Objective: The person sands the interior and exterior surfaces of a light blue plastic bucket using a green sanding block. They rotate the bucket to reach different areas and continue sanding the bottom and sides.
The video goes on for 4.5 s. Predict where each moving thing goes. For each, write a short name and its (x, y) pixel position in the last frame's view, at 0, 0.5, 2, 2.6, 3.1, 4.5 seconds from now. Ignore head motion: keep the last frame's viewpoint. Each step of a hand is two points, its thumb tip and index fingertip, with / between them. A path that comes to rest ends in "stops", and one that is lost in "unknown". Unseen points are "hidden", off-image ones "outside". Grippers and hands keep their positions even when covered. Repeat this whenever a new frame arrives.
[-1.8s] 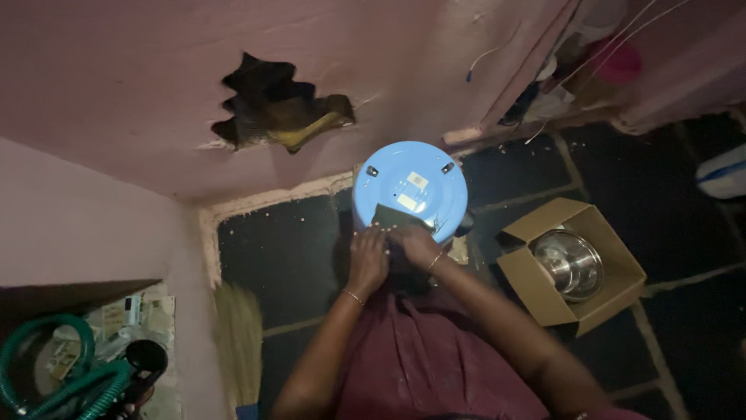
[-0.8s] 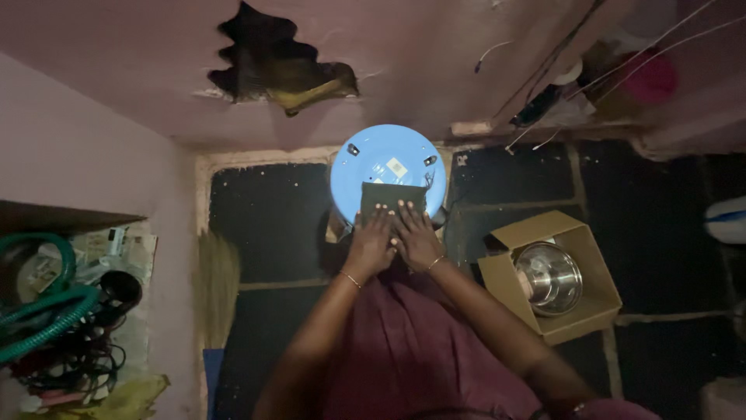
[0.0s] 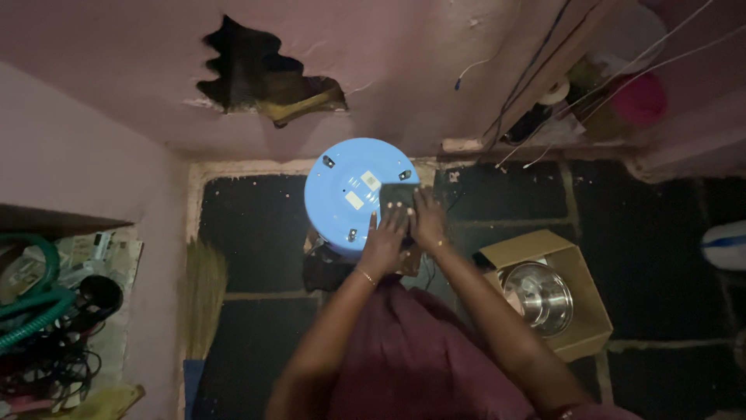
dark green sanding pad: (401, 204) (397, 213) (402, 216) (402, 224) (409, 226) (407, 194)
left hand: (406, 255)/(405, 214) (402, 267)/(403, 224) (399, 243)/(404, 221) (399, 243)/(406, 220) (403, 261)/(407, 226) (392, 244)/(393, 213)
right hand: (411, 212)/(417, 190) (413, 212)/(417, 190) (412, 214)/(420, 191) (416, 221)/(418, 215) (415, 190)/(426, 188) (393, 194)/(418, 177)

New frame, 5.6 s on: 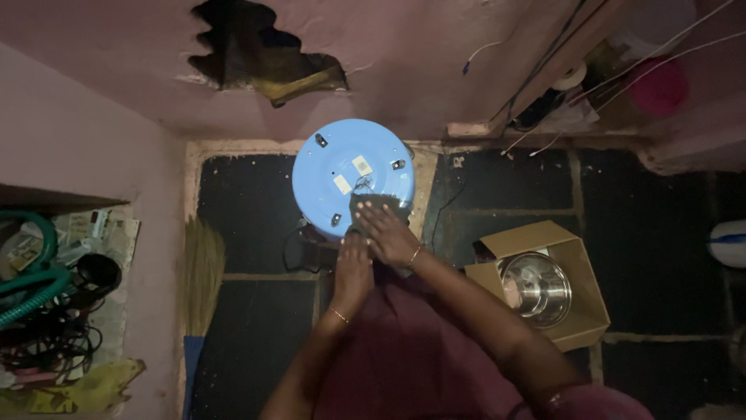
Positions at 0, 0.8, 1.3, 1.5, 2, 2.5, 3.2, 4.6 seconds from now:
dark green sanding pad: (378, 215) (375, 192) (328, 188) (319, 194) (358, 169) (352, 134) (354, 153) (354, 186)
left hand: (369, 261)/(361, 238) (299, 234)/(302, 226) (305, 233)/(302, 226) (322, 228)/(318, 206) (371, 199)/(375, 171) (374, 145)/(365, 121) (372, 166)/(370, 141) (379, 205)/(370, 187)
right hand: (366, 238)/(357, 211) (368, 209)/(363, 182) (321, 210)/(317, 181) (326, 202)/(317, 180) (396, 204)/(401, 185) (398, 207)/(402, 186) (393, 210)/(400, 188) (401, 199)/(405, 192)

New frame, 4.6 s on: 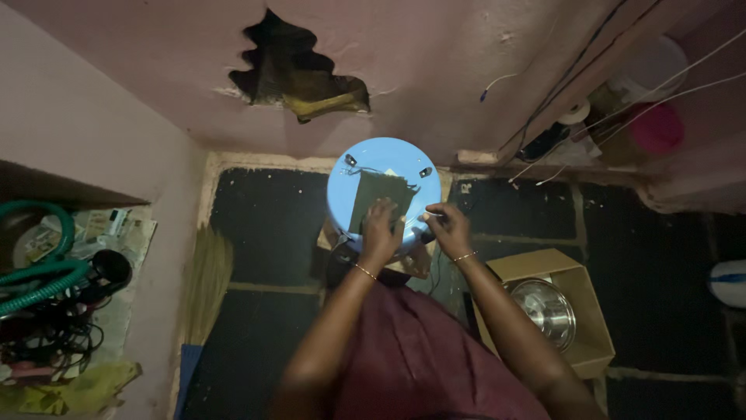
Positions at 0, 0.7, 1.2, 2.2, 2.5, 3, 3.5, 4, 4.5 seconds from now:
dark green sanding pad: (380, 202) (375, 204) (369, 196) (392, 203) (407, 207) (382, 169) (392, 159) (413, 178) (355, 212)
left hand: (403, 221)/(395, 203) (396, 226)/(394, 223) (372, 239)/(361, 216) (389, 242)/(384, 221) (399, 243)/(399, 222) (383, 216)/(369, 187) (394, 204)/(380, 174) (400, 223)/(398, 193) (332, 228)/(328, 207)
right hand: (426, 216)/(429, 210) (400, 224)/(402, 226) (373, 217)/(365, 192) (394, 228)/(390, 202) (406, 225)/(405, 204) (375, 185)/(374, 161) (386, 178)/(388, 152) (406, 200)/(412, 181) (347, 232)/(351, 210)

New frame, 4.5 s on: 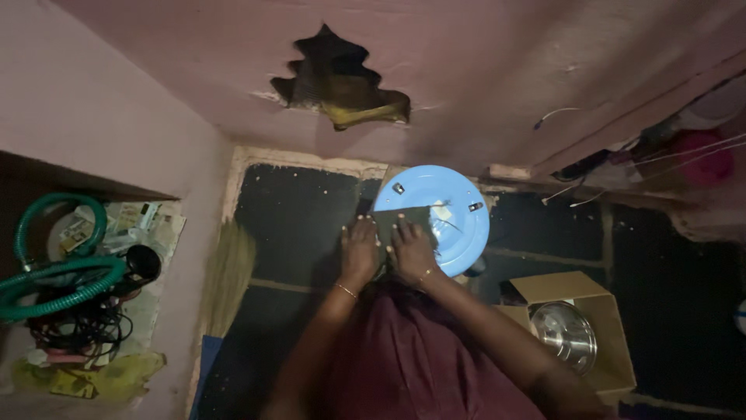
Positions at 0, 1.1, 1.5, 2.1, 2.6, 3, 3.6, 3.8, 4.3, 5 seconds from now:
dark green sanding pad: (400, 231) (421, 259) (470, 257) (448, 226) (440, 199) (425, 176) (377, 193) (399, 181) (429, 200) (478, 232)
left hand: (374, 244)/(372, 222) (425, 286)/(426, 263) (458, 272)/(469, 253) (416, 259)/(407, 234) (391, 239)/(374, 208) (381, 210)/(376, 192) (380, 211)/(368, 205) (380, 214)/(368, 208) (377, 215)/(367, 209) (380, 225)/(368, 206)
right hand: (390, 251)/(396, 228) (435, 290)/(431, 274) (474, 276)/(475, 266) (439, 244)/(444, 219) (420, 206)/(431, 180) (417, 174)/(421, 167) (379, 199)/(388, 202) (399, 183)/(401, 187) (469, 182)/(460, 193) (486, 218)/(486, 203)

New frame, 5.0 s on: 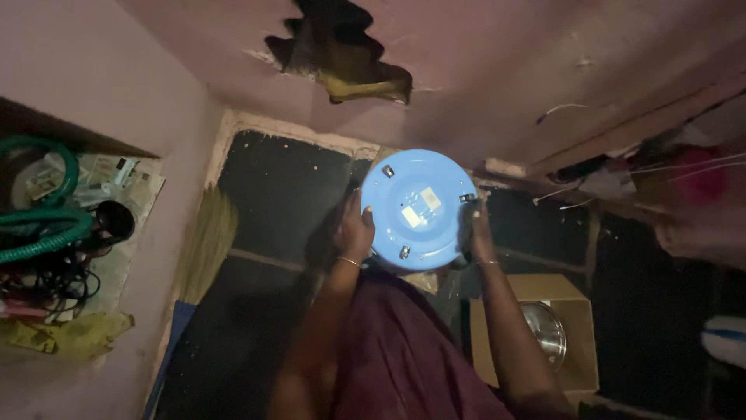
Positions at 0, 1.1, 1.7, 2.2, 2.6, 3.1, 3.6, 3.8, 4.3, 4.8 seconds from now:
dark green sanding pad: (467, 224) (376, 219) (392, 260) (424, 229) (441, 225) (451, 216) (422, 218) (384, 210) (368, 247) (394, 275)
left hand: (369, 207)/(358, 187) (350, 253)/(348, 236) (366, 254)/(366, 241) (418, 251)/(415, 228) (443, 267)/(444, 231) (448, 253)/(452, 221) (401, 240)/(404, 225) (367, 233)/(372, 216) (351, 272)/(357, 253) (383, 284)/(389, 277)
right hand: (477, 211)/(478, 196) (363, 241)/(358, 214) (404, 266)/(402, 251) (449, 233)/(444, 217) (449, 245)/(450, 225) (460, 230)/(463, 212) (412, 237)/(408, 222) (381, 233)/(378, 213) (371, 272)/(362, 246) (406, 290)/(399, 276)

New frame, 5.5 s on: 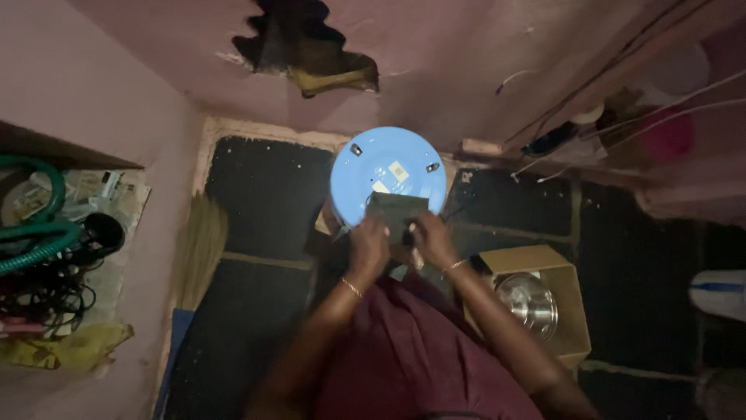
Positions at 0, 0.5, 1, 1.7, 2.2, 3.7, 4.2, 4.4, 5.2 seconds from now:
dark green sanding pad: (397, 218) (397, 182) (371, 152) (408, 156) (344, 177) (344, 266) (333, 263) (330, 260) (328, 280)
left hand: (384, 230)/(385, 226) (401, 219)/(397, 195) (390, 183)/(377, 161) (401, 189)/(403, 167) (340, 207)/(338, 190) (331, 300)/(333, 308) (335, 313)/(340, 312) (331, 315)/(329, 308) (305, 284)/(304, 282)
right hand: (414, 227)/(410, 218) (406, 208)/(402, 185) (387, 168)/(374, 146) (409, 181)/(413, 158) (344, 204)/(337, 176) (362, 264)/(359, 264) (336, 245)/(331, 249) (334, 243)/(328, 246) (332, 277)/(330, 278)

